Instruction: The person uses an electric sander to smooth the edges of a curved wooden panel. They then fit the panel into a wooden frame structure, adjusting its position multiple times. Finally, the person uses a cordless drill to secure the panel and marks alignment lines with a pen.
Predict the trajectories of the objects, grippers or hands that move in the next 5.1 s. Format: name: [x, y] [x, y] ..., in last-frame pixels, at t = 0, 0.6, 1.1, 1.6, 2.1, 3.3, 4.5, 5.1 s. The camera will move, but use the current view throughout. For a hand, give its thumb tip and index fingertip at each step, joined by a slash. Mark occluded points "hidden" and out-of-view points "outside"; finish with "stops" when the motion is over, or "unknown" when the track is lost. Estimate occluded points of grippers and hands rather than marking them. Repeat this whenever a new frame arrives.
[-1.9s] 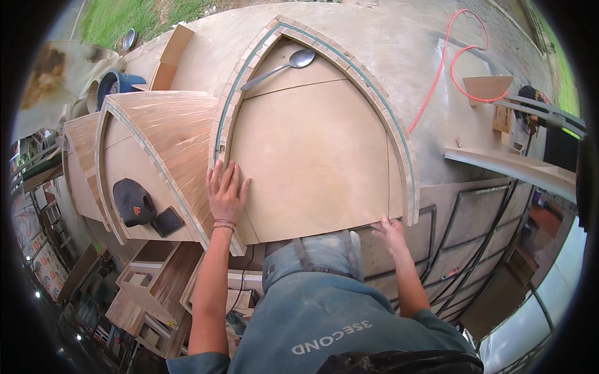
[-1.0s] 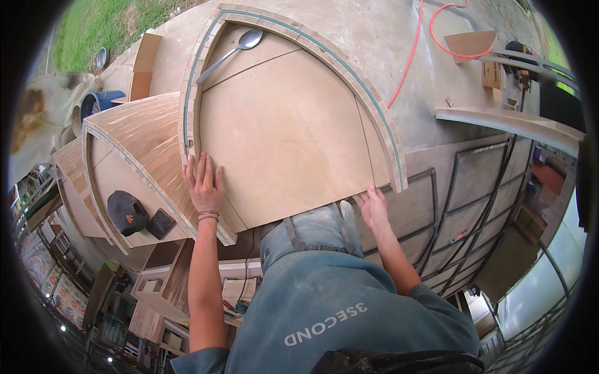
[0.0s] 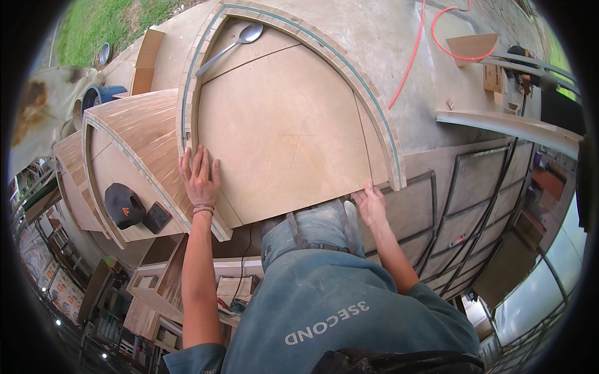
pale arched plywood panel: [283, 135] [280, 136] [279, 140] [272, 142] [274, 135] [271, 151] [282, 133] [281, 127]
left hand: [214, 162]/[205, 149] [216, 160]/[206, 148] [216, 159]/[207, 148] [253, 210]/[254, 206] [253, 210]/[260, 207] [240, 202]/[231, 195] [223, 176]/[205, 161] [223, 177]/[205, 162]
right hand: [369, 182]/[362, 179] [371, 180]/[364, 177] [373, 174]/[365, 171] [378, 166]/[372, 162] [382, 163]/[376, 158] [381, 173]/[384, 177] [376, 170]/[371, 161] [376, 170]/[371, 162]

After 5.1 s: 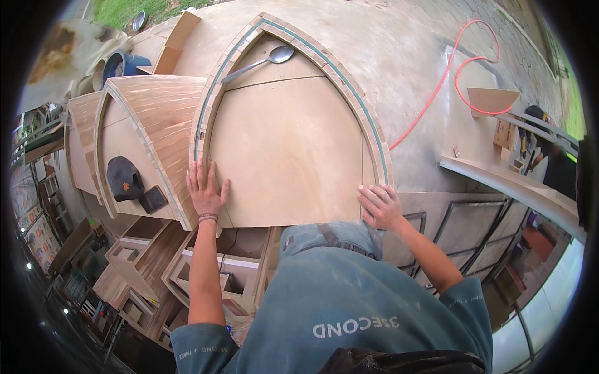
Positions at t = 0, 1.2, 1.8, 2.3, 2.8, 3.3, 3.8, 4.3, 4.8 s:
pale arched plywood panel: [288, 151] [267, 153] [260, 185] [264, 188] [284, 192] [280, 171] [276, 180] stops
left hand: [225, 180]/[212, 162] [227, 181]/[215, 164] [213, 174]/[212, 163] [218, 173]/[217, 167] [241, 225]/[243, 223] [236, 210]/[244, 207] [269, 220]/[269, 214] [276, 227]/[264, 222] [267, 230]/[265, 227]
right hand: [367, 206]/[363, 198] [369, 208]/[363, 197] [369, 204]/[363, 190] [367, 199]/[365, 188] [368, 215]/[369, 210] [364, 200]/[360, 196] [346, 203]/[346, 200] [314, 207]/[308, 199] [304, 236]/[298, 231]

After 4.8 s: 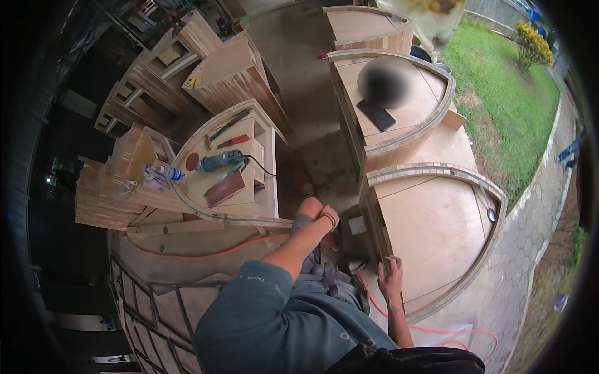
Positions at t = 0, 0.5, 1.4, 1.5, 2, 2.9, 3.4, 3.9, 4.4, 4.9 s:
left hand: [330, 226]/[330, 223] [338, 242]/[331, 240] [314, 165]/[310, 174] [316, 152]/[311, 159] [318, 135]/[313, 137] [273, 72]/[273, 73] [249, 63]/[245, 64] [270, 48]/[267, 49] [287, 33]/[288, 35] [296, 24]/[298, 27]
right hand: [382, 265]/[386, 259] [376, 220]/[380, 216] [309, 132]/[308, 131] [312, 116]/[311, 115] [322, 93]/[323, 93] [283, 53]/[284, 54] [270, 52]/[270, 53] [284, 31]/[285, 31] [316, 25]/[319, 26] [304, 23]/[307, 25]

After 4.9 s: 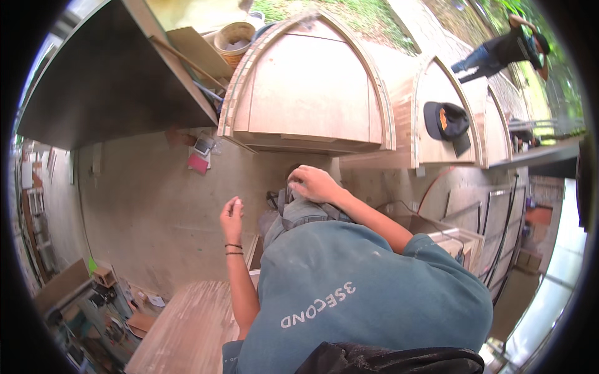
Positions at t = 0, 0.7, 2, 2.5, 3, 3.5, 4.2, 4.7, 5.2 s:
left hand: [238, 201]/[238, 198] [244, 137]/[247, 140] [242, 138]/[247, 141] [249, 139]/[253, 140] stops
right hand: [293, 185]/[294, 182] [360, 144]/[355, 150] [362, 150]/[359, 151] [368, 149]/[363, 152] [371, 148]/[368, 150] stops

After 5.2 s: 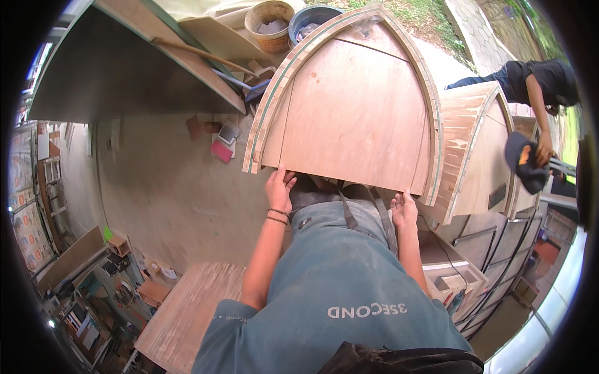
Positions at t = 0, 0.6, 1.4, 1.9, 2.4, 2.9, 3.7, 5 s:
pinkish arched plywood panel: [354, 112] [362, 118] [359, 116] [359, 117] [366, 121] [365, 121] [352, 114] [356, 104]
left hand: [281, 166]/[287, 166] [273, 165]/[277, 166] [271, 170]/[276, 171] [270, 168]/[275, 170] [269, 165]/[273, 166] [269, 163]/[273, 164] [271, 102]/[266, 90] [291, 108]/[293, 93]
right hand: [408, 189]/[404, 190] [401, 191]/[397, 192] [400, 195]/[396, 196] [399, 194]/[396, 196] [398, 192]/[394, 193] [395, 190]/[393, 190] [366, 166]/[378, 151] [359, 135]/[374, 116]

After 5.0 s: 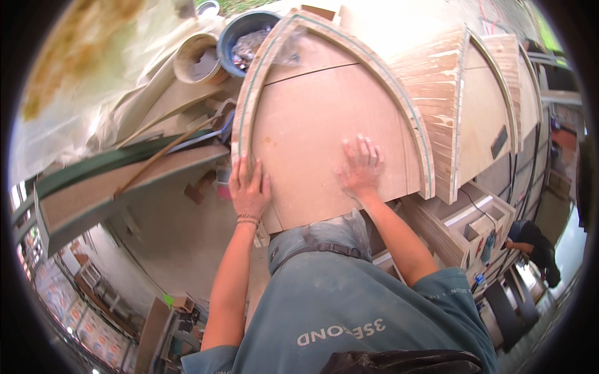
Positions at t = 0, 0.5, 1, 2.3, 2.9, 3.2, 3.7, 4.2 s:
pinkish arched plywood panel: [323, 145] [332, 138] [335, 151] [351, 152] [351, 152] [351, 152] hidden hidden
left hand: [265, 177]/[259, 162] [263, 176]/[258, 161] [255, 174]/[249, 158] [319, 205]/[325, 186] [350, 241]/[349, 230] [382, 251]/[377, 243] [397, 275]/[391, 270] [392, 273]/[387, 269]
right hand: [338, 166]/[346, 142] [336, 166]/[347, 142] [326, 164]/[336, 140] [336, 274]/[338, 273] [375, 289]/[377, 286] [373, 302]/[374, 300] [339, 308]/[337, 305] [319, 306]/[319, 298]

